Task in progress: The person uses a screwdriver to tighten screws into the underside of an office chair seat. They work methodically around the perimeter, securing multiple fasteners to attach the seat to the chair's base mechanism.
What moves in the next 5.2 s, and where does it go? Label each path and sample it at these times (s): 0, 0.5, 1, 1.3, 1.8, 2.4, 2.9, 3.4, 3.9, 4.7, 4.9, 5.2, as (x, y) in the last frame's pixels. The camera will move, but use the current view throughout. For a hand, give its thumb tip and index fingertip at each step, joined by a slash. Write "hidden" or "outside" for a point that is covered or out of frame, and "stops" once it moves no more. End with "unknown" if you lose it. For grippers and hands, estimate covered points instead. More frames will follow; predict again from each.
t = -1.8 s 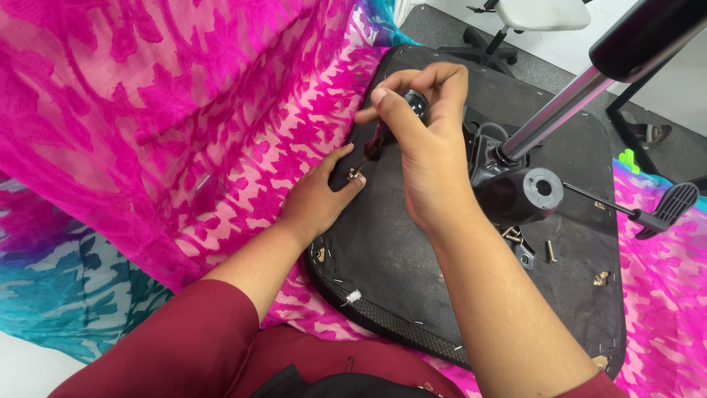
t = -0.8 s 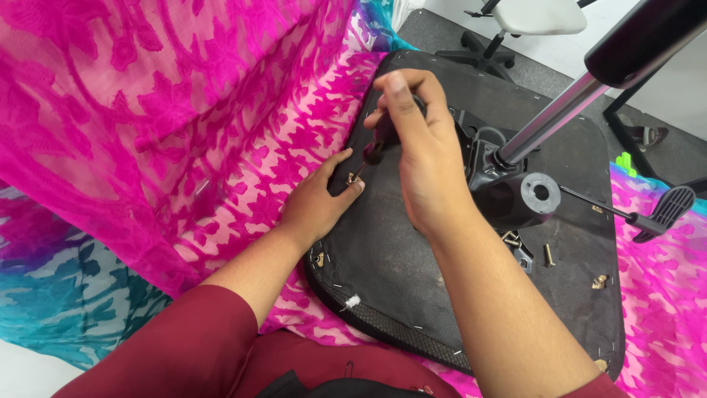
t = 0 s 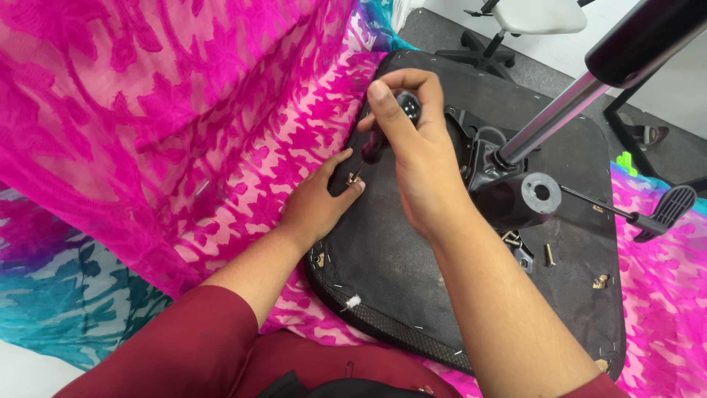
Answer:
black-handled screwdriver: (380, 136) (370, 136) (378, 135) (365, 133) (377, 139) (372, 133) (382, 136) (378, 134) (382, 137) (366, 136) (389, 137) (465, 169)
right hand: (383, 91)/(383, 80) (377, 105)/(382, 100) (402, 82)/(367, 96) (381, 96)/(357, 92) (382, 90)/(401, 90) (379, 102)/(388, 95) (388, 82)/(377, 89) (395, 90)/(391, 90) (399, 79)/(379, 97) (364, 104)/(362, 87) (403, 95)/(397, 82) (548, 135)/(526, 121)

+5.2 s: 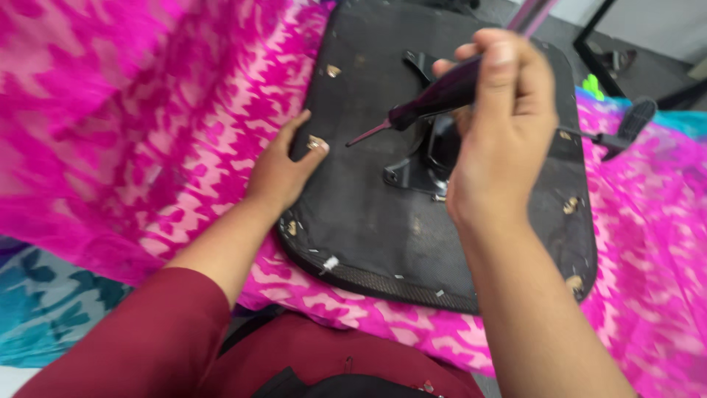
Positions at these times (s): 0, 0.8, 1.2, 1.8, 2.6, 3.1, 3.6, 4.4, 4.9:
black-handled screwdriver: (425, 104) (566, 274) (504, 208) (476, 202) (441, 191) (354, 187) (314, 200) (301, 201) (312, 165)
brass-colored screw: (440, 198) (440, 198) (440, 198) (440, 198) (421, 190) (328, 193) (291, 214) (283, 205) (292, 208)
left hand: (326, 148)/(304, 110) (304, 180)/(312, 167) (271, 212)/(278, 186) (289, 223)/(276, 187) (292, 221)/(276, 185) (283, 217)/(277, 191) (288, 219)/(282, 192) (290, 216)/(284, 201) (301, 216)/(287, 213)
right hand: (505, 53)/(483, 43) (533, 190)/(536, 199) (475, 221)/(482, 198) (455, 209)/(459, 191) (425, 194)/(428, 185) (333, 196)/(328, 183) (298, 207)/(304, 200) (280, 213)/(294, 200) (268, 91)/(290, 137)

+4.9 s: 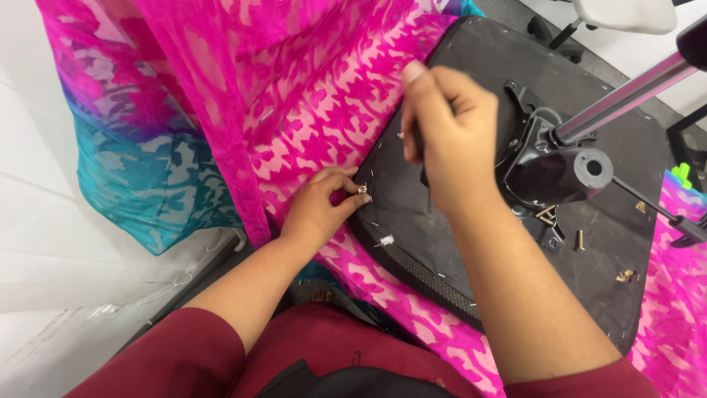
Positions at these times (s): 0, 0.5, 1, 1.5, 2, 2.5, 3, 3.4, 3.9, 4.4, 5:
black-handled screwdriver: (422, 153) (420, 141) (419, 141) (415, 140) (416, 137) (412, 141) (411, 138) (399, 129) (413, 123) (416, 142) (407, 131)
brass-colored screw: (362, 190) (363, 188) (366, 188) (367, 186) (366, 185) (365, 186) (365, 186) (367, 187) (369, 190) (377, 196) (377, 198)
right hand: (414, 73)/(410, 122) (465, 39)/(443, 108) (470, 37)/(448, 101) (462, 41)/(441, 103) (462, 33)/(441, 100) (455, 40)/(434, 111) (452, 39)/(432, 107) (438, 53)/(410, 90) (441, 49)/(436, 54) (412, 78)/(428, 73) (420, 72)/(411, 74)

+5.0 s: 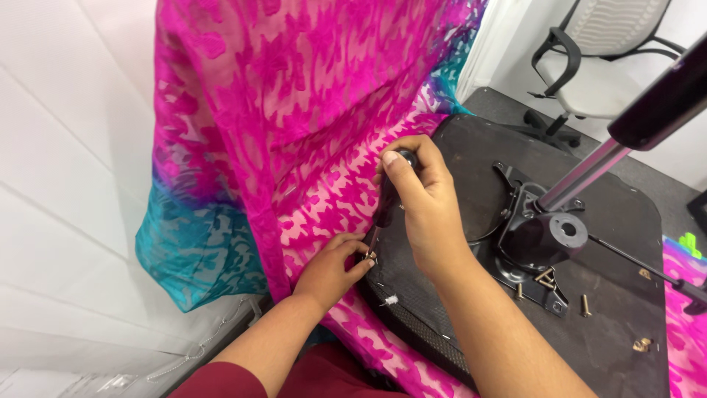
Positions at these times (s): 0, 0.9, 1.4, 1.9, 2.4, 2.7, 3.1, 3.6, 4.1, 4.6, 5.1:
black-handled screwdriver: (388, 199) (392, 201) (378, 196) (387, 206) (396, 196) (397, 205) (400, 218) (401, 201) (407, 207) (405, 198) (407, 207)
left hand: (371, 265)/(366, 254) (372, 267)/(369, 256) (373, 267)/(369, 254) (372, 269)/(368, 257) (382, 254)/(384, 237) stops
right hand: (392, 157)/(387, 158) (410, 155)/(398, 156) (388, 150)/(374, 147) (390, 160)/(406, 155) (417, 159)/(391, 141) (416, 168)/(398, 156) (393, 178)/(423, 168) (424, 166)/(390, 151) (408, 161)/(426, 158) (424, 163)/(393, 148) (410, 158)/(420, 158)

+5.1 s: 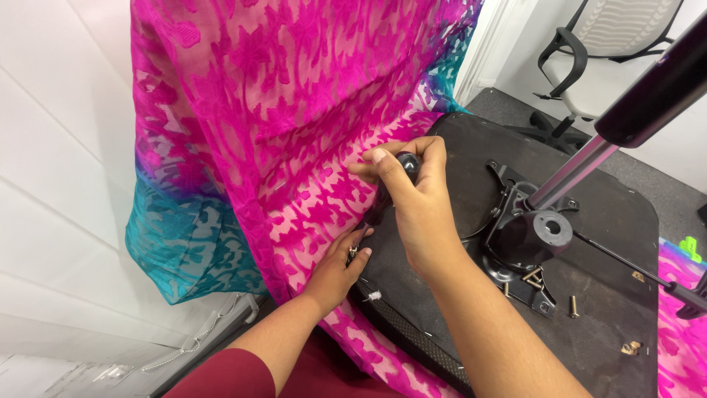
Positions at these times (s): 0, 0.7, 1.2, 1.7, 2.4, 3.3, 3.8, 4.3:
right hand: (385, 150)/(397, 151) (388, 155)/(376, 156) (392, 159)/(381, 158) (373, 163)/(373, 159) (403, 158)/(379, 147) (408, 172)/(386, 155) (387, 170)/(398, 168) (404, 173)/(382, 154)

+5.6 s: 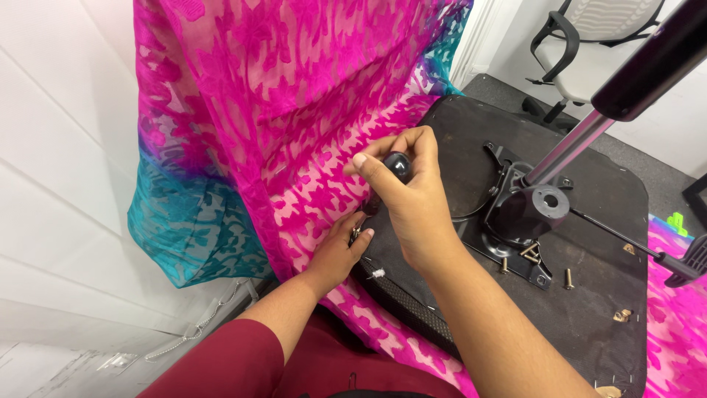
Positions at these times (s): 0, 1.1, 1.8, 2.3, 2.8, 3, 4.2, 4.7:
black-handled screwdriver: (378, 193) (381, 191) (384, 192) (387, 177) (384, 188) (388, 178) (382, 189) (388, 178)
right hand: (362, 157)/(391, 150) (378, 155)/(395, 144) (380, 152)/(409, 144) (407, 147)/(388, 133) (386, 146)/(411, 131) (409, 146)/(387, 125) (387, 148)/(399, 143) (413, 154)/(383, 134)

